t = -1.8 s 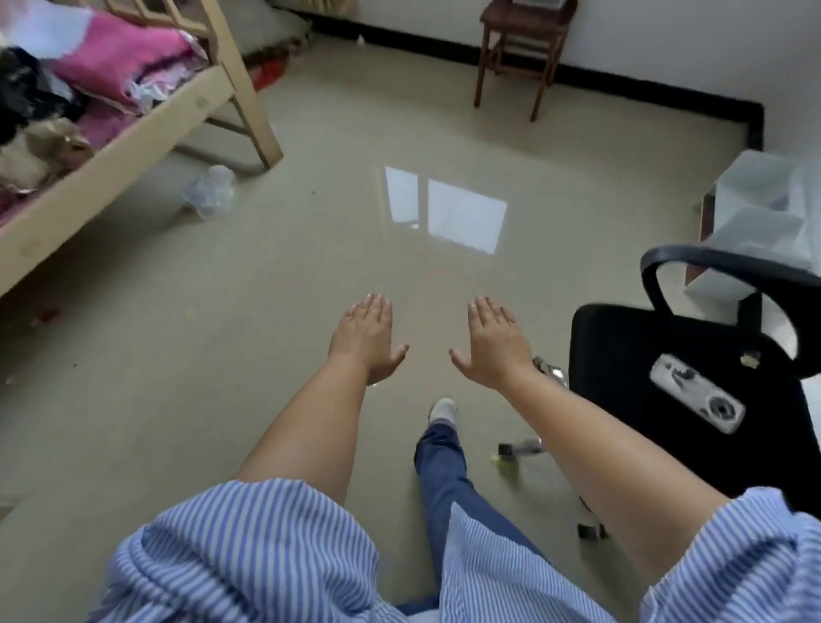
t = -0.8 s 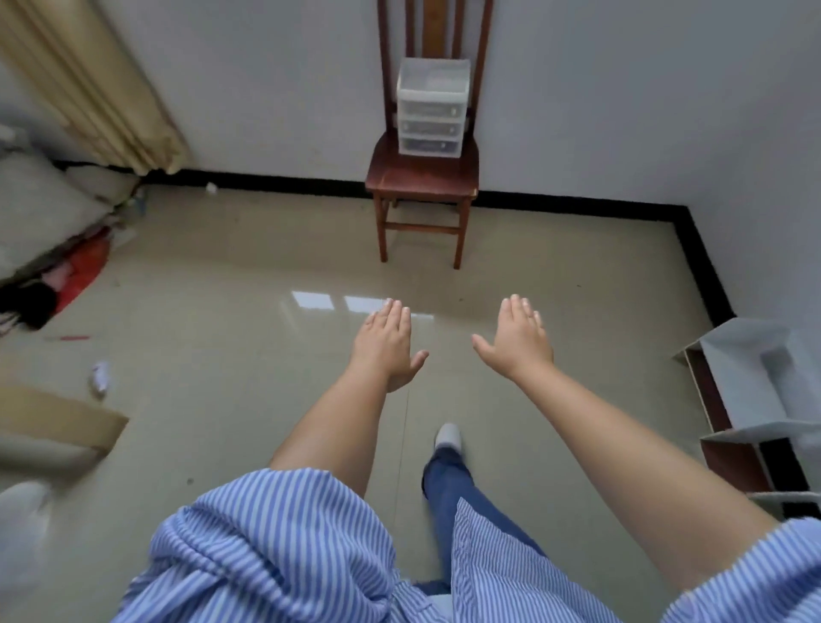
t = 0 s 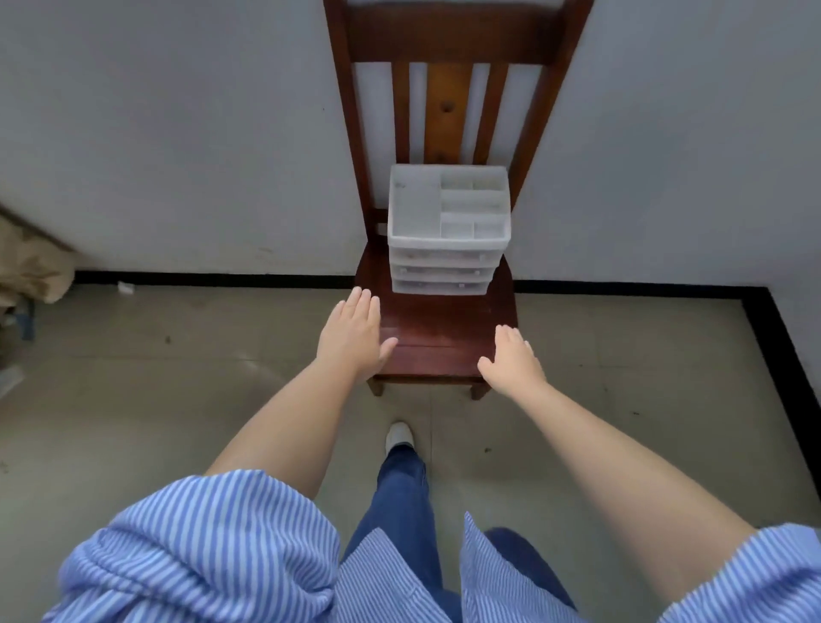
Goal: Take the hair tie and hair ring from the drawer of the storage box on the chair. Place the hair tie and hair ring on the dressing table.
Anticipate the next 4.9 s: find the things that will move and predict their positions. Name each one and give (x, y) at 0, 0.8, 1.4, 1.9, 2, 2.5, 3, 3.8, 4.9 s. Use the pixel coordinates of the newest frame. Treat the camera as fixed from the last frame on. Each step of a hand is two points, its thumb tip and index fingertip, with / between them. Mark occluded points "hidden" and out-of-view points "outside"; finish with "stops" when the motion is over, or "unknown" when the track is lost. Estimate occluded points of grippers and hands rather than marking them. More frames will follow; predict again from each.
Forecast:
clear plastic drawer: (440, 288) (439, 274) (444, 298) (444, 298) (444, 298) (442, 279) (450, 255) hidden hidden
beige fabric scrunchie: hidden hidden (424, 290) (423, 287) (420, 292) (393, 304) (465, 270) outside hidden
yellow elastic hair tie: hidden hidden (476, 281) (474, 283) (451, 299) (434, 300) (500, 292) hidden hidden
left hand: (393, 335)/(370, 290) (388, 282)/(390, 250) (404, 323)/(412, 310) (416, 294)/(417, 290) (411, 294)/(407, 293) (390, 310)/(379, 313) (456, 264)/(451, 273) outside unknown
right hand: (487, 360)/(494, 349) (434, 275)/(436, 264) (457, 312)/(456, 308) (475, 303)/(469, 305) (461, 305)/(460, 310) (438, 311)/(447, 304) (517, 293)/(505, 298) unknown

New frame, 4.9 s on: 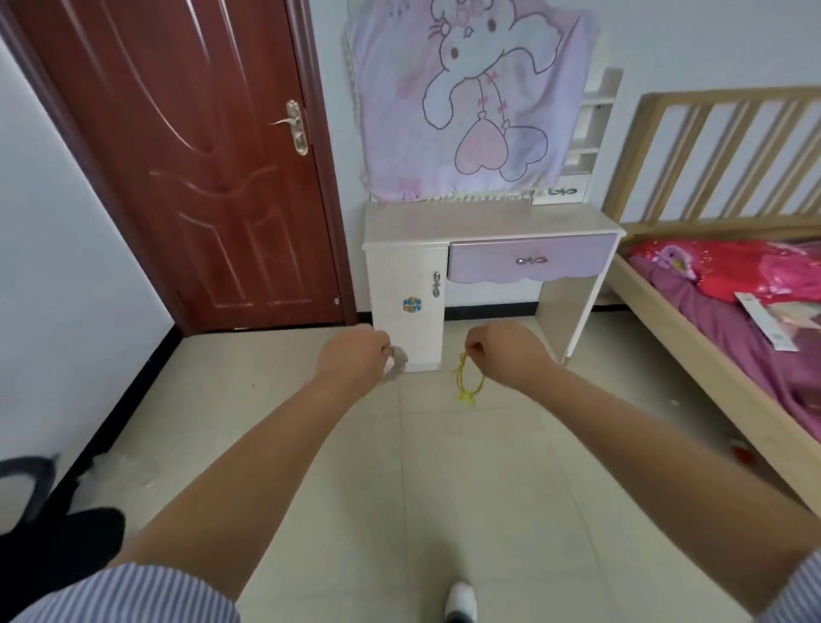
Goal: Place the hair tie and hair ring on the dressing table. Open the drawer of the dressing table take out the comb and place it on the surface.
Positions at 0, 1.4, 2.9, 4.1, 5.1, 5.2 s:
beige fabric scrunchie: (394, 361) (404, 221) stops
yellow elastic hair tie: (470, 378) (428, 216) stops
teal wide-tooth comb: hidden hidden (526, 275) (508, 274) (487, 249) (483, 240)
teal rat-tail comb: hidden hidden hidden (544, 264) (523, 264) (521, 256)
left hand: (384, 340)/(379, 350) (404, 220)/(402, 223) (496, 287)/(495, 283) (491, 285)/(484, 282) (474, 273)/(468, 271) (470, 266)/(465, 264)
right hand: (476, 341)/(469, 347) (435, 220)/(432, 220) (536, 296)/(548, 296) (523, 274)/(521, 272) (505, 272)/(502, 274) (504, 265)/(499, 265)

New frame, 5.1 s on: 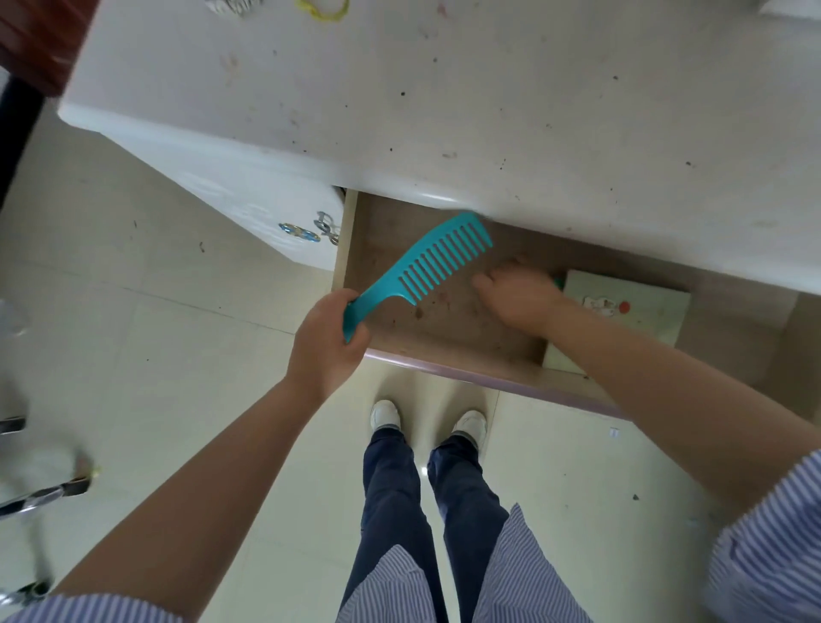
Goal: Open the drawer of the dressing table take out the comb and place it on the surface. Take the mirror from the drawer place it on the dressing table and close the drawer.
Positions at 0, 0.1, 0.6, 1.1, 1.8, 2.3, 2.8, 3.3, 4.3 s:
wooden drawer with lilac front: (571, 321) (571, 321) (571, 321) (571, 321) (571, 321) (571, 321) (571, 321) (571, 321) (602, 293)
teal wide-tooth comb: (410, 272) (399, 241) (387, 66) (421, 32) (449, 57) stops
teal rat-tail comb: (554, 280) (544, 286) (598, 114) (523, 48) (501, 72) (501, 72) (501, 72) (521, 72) (534, 72)
pale green folding mirror: (622, 321) (622, 321) (622, 321) (622, 321) (619, 323) (604, 341) (703, 187) (703, 102) (703, 102)
left hand: (355, 320)/(352, 294) (345, 303)/(341, 282) (368, 163)/(362, 160) (396, 144)/(392, 111) (558, 330)/(552, 323) (544, 341)/(543, 321) (534, 170)/(528, 133) (518, 200)/(506, 153) (528, 274)/(470, 220)
right hand: (486, 290)/(486, 280) (472, 298)/(466, 284) (602, 22)/(594, 54) (493, 180)/(493, 156) (628, 354)/(657, 351) (628, 369)/(637, 359) (735, 217)/(754, 204) (658, 236)/(641, 253) (638, 332)/(746, 236)

